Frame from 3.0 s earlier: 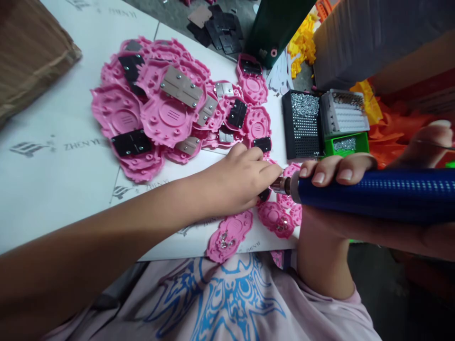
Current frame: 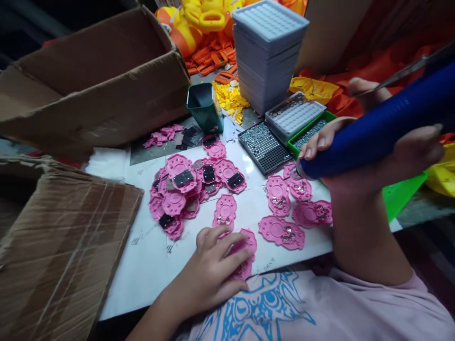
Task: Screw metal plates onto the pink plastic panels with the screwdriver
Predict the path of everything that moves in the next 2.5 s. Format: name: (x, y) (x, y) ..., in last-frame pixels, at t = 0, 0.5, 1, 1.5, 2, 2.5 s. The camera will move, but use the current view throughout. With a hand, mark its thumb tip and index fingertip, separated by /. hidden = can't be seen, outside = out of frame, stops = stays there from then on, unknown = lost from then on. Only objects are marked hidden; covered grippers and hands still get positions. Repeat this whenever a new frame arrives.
blue electric screwdriver: (377, 131) (391, 114) (370, 122) (361, 119) (368, 125) (351, 138)
pink plastic panel: (243, 254) (250, 215) (250, 211) stops
small dark metal plate: hidden hidden hidden (183, 136) (202, 156) (243, 211)
left hand: (248, 277)/(249, 255) (250, 228)/(252, 218) (185, 140)/(180, 141) (191, 134)/(184, 137) (192, 158)/(194, 149) (234, 212)/(238, 209)
right hand: (426, 136)/(357, 84) (407, 117)/(353, 79) (393, 120)/(348, 83) (375, 122)/(339, 90) (395, 114)/(349, 85) (451, 105)/(344, 102)

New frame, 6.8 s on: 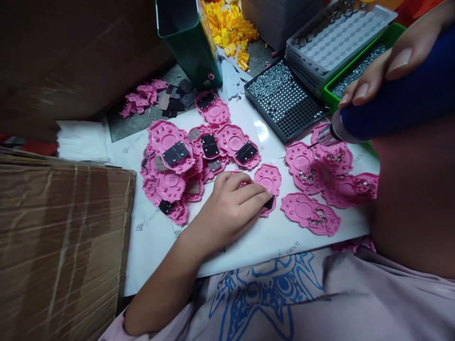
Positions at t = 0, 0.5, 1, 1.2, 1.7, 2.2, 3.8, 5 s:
left hand: (265, 205)/(271, 197) (263, 205)/(271, 199) (263, 204)/(266, 203) stops

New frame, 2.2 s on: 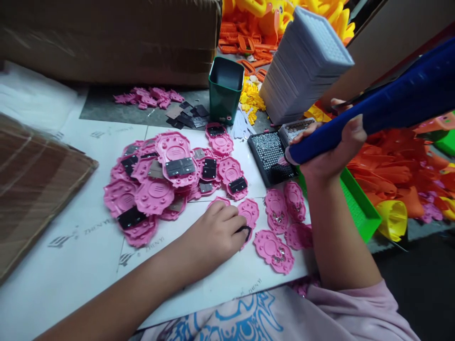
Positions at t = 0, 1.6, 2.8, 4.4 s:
blue electric screwdriver: (370, 114) hidden (338, 201) (352, 141)

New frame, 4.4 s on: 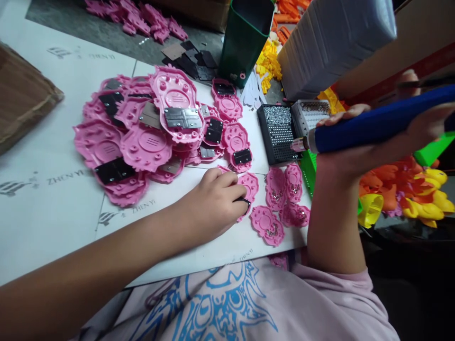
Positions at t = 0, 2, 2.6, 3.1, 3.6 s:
blue electric screwdriver: (377, 123) hidden hidden (322, 242) (380, 151)
left hand: (239, 211)/(241, 210) (237, 205)/(240, 205) (238, 204)/(237, 208) (239, 206)/(232, 213) (237, 205)/(232, 212)

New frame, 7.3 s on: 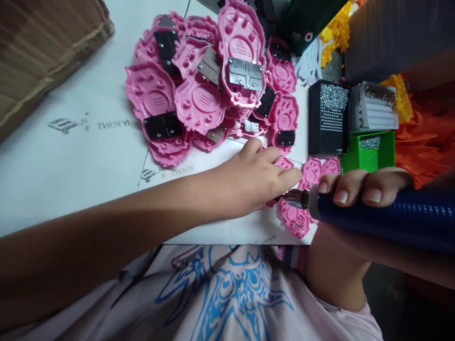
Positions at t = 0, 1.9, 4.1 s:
blue electric screwdriver: (384, 213) hidden outside
left hand: (263, 184)/(284, 181) (262, 198)/(281, 178) (290, 191)/(277, 195)

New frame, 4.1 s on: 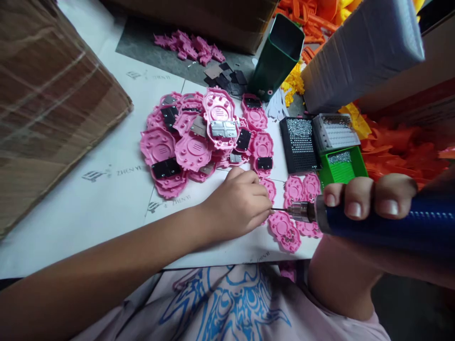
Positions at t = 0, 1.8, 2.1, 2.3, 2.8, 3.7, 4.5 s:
blue electric screwdriver: (387, 220) (341, 211) (334, 220) (334, 217) (421, 199) outside outside
pink plastic panel: (266, 197) (264, 201) (265, 202) (265, 202) (273, 205) (227, 122) (227, 122)
small dark metal plate: hidden (263, 212) (263, 212) (264, 212) (269, 215) (222, 129) (222, 129)
left hand: (272, 208)/(264, 213) (256, 220)/(259, 202) (256, 220)/(259, 202) (256, 219)/(260, 203) (264, 231)/(262, 204) (247, 87)/(235, 85) (241, 59)/(230, 51)
right hand: (433, 213)/(395, 216) (434, 259)/(325, 204) (378, 234)/(306, 208) (388, 250)/(336, 189) outside outside/(449, 150) outside/(433, 144)

